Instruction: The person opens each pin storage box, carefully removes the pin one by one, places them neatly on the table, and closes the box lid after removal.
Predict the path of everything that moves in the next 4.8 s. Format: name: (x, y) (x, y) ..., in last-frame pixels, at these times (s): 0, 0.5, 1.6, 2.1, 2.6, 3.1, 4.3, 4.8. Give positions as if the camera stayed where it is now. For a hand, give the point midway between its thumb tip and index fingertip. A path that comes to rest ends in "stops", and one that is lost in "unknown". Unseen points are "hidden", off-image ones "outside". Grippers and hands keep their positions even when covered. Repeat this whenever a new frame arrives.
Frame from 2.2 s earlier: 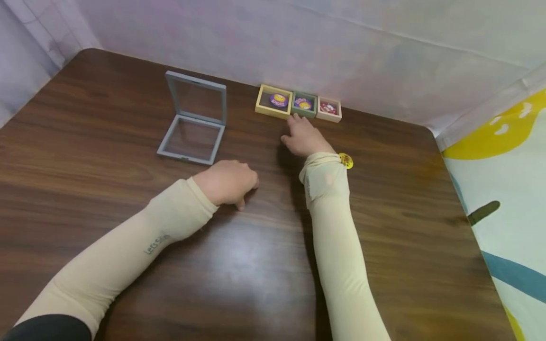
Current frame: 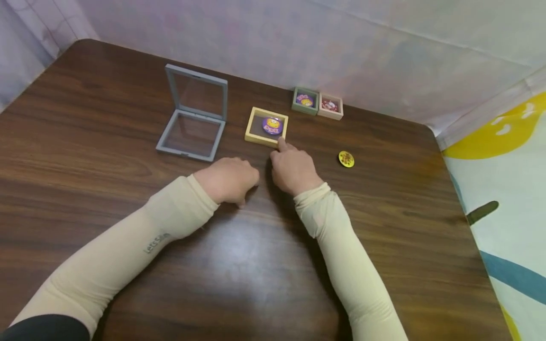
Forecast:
yellow frame pin box: (266, 127) (271, 150) (262, 149) (261, 161) (267, 162) (265, 162) (263, 159) (266, 150)
round purple pin badge: (272, 126) (277, 147) (266, 146) (258, 158) (260, 158) (261, 158) (260, 156) (260, 150)
left hand: (242, 200) (242, 201) (249, 182) (268, 198) (270, 173) (257, 165) (260, 160) (262, 153)
right hand: (275, 164) (281, 187) (274, 178) (276, 174) (275, 174) (275, 173) (276, 163) (280, 149)

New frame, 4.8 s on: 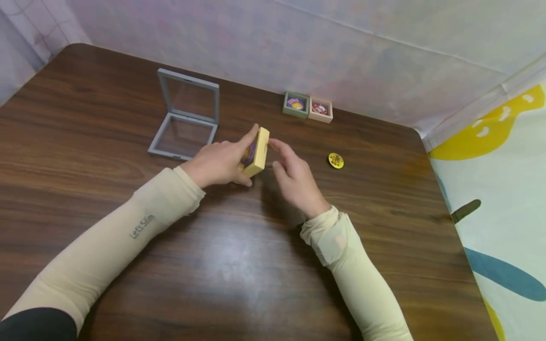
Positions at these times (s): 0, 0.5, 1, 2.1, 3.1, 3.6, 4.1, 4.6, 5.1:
yellow frame pin box: (257, 152) (253, 150) (248, 154) (249, 158) (261, 148) (272, 155) (270, 156) (272, 165) (268, 165)
round purple pin badge: (252, 152) hidden hidden (252, 158) (266, 141) (275, 151) hidden hidden hidden
left hand: (253, 155) (254, 152) (252, 129) (246, 132) (249, 137) (265, 145) (265, 172) (265, 180) (272, 152)
right hand: (270, 150) (261, 154) (260, 155) (263, 164) (281, 146) (290, 142) (286, 141) (277, 152) (275, 158)

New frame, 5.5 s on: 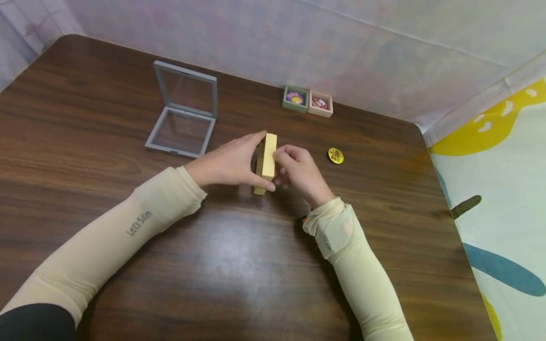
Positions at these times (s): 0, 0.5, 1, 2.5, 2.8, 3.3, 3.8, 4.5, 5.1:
yellow frame pin box: (266, 164) (267, 169) (268, 170) (270, 171) (270, 171) (269, 170) (270, 171) (273, 173) (277, 174)
left hand: (268, 156) (273, 165) stops
right hand: (271, 157) (270, 161) (273, 162) (276, 164) (274, 161) (274, 146) (275, 143) (281, 147) (290, 152)

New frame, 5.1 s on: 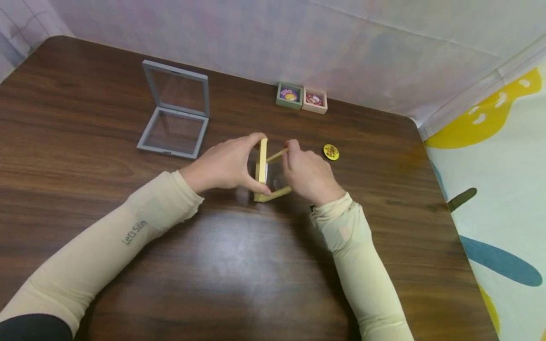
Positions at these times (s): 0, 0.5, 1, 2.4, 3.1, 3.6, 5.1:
round purple pin badge: (266, 173) (266, 173) (266, 173) (270, 178) (276, 176) (299, 163) (379, 152)
right hand: (284, 149) (300, 171) (288, 165) (265, 176) (273, 174) (295, 160) (378, 150)

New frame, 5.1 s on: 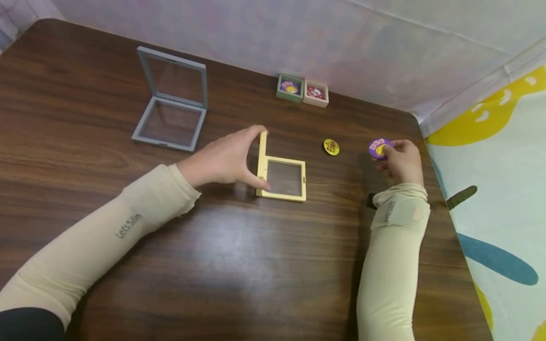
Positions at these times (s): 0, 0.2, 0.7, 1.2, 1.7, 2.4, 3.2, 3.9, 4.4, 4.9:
yellow frame pin box: (276, 173) (277, 173) (277, 173) (282, 175) (282, 176) (283, 175) (270, 170) (270, 168) (267, 156) (266, 148)
round purple pin badge: (381, 149) (368, 149) (358, 154) (353, 155) stops
left hand: (268, 159) (267, 159) (267, 159) (268, 162) (268, 162) (268, 161) (266, 158) (264, 160) (260, 137) (256, 188)
right hand: (380, 146) (370, 146) (360, 153) (356, 158) (354, 156) (356, 152) (273, 179) (268, 175) (270, 183) (263, 181)

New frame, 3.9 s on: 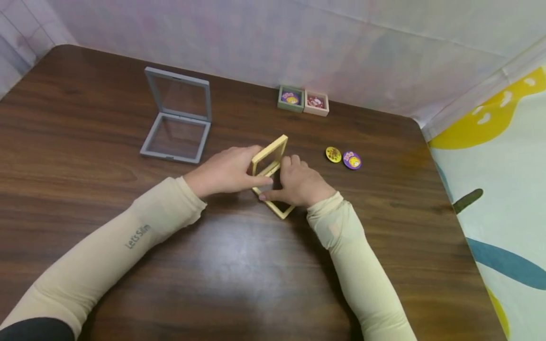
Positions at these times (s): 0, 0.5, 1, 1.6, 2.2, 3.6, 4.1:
yellow frame pin box: (273, 176) (269, 164) (268, 157) (236, 137) (228, 130) (215, 123) (215, 123)
left hand: (267, 168) (261, 147) (259, 196) (236, 167) (224, 158) (263, 205) (262, 205)
right hand: (271, 183) (273, 190) (267, 189) (267, 180) (267, 180) (282, 147) (290, 116)

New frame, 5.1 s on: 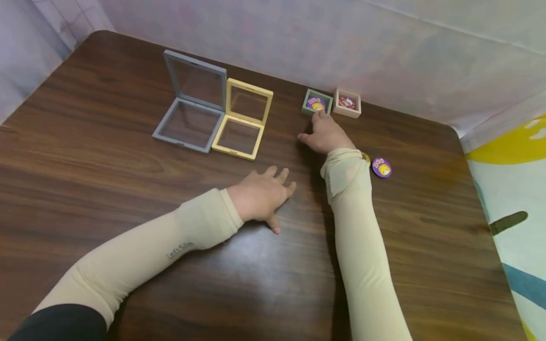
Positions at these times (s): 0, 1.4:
small green box with purple pin: (317, 103) (305, 172)
right hand: (305, 123) (310, 169)

